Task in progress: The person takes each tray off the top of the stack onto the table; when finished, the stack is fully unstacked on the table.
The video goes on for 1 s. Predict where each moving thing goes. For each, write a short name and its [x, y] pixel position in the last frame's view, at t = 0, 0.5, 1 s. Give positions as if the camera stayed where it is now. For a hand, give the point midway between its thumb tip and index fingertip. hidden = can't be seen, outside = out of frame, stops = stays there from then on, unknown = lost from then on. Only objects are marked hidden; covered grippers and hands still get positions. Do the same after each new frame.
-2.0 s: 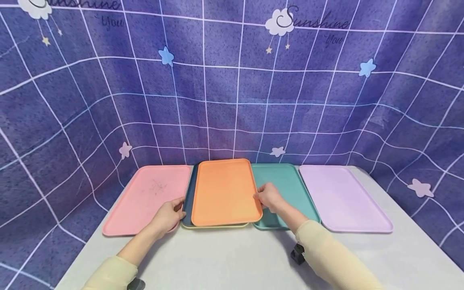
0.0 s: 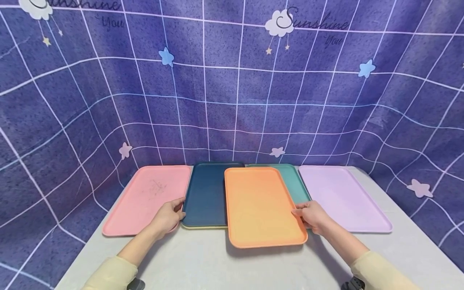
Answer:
orange tray: [261, 204] [271, 214] [283, 221]
right hand: [288, 209] [298, 219] [312, 228]

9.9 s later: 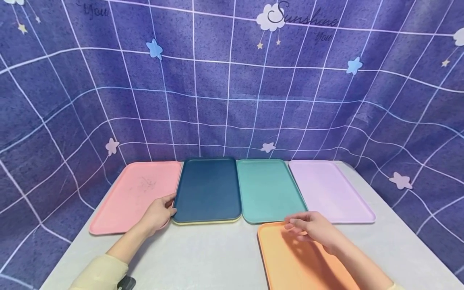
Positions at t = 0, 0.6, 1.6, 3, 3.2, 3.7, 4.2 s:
left hand: [171, 202] [171, 202] [170, 203] [173, 197] [174, 194] [174, 186] [177, 181]
right hand: [283, 222] [262, 210] [240, 195] [234, 194] stops

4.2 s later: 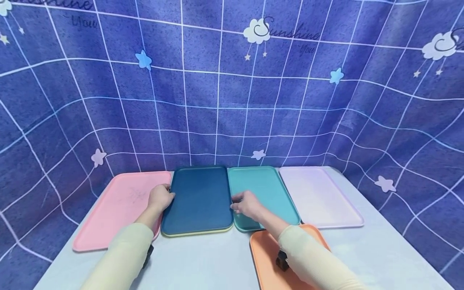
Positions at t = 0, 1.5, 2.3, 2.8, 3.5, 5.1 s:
dark blue tray: [199, 199] [190, 200] [188, 213] [187, 223] [190, 238] [210, 267]
left hand: [167, 190] [154, 192] [152, 205] [151, 211] [150, 223] [164, 264]

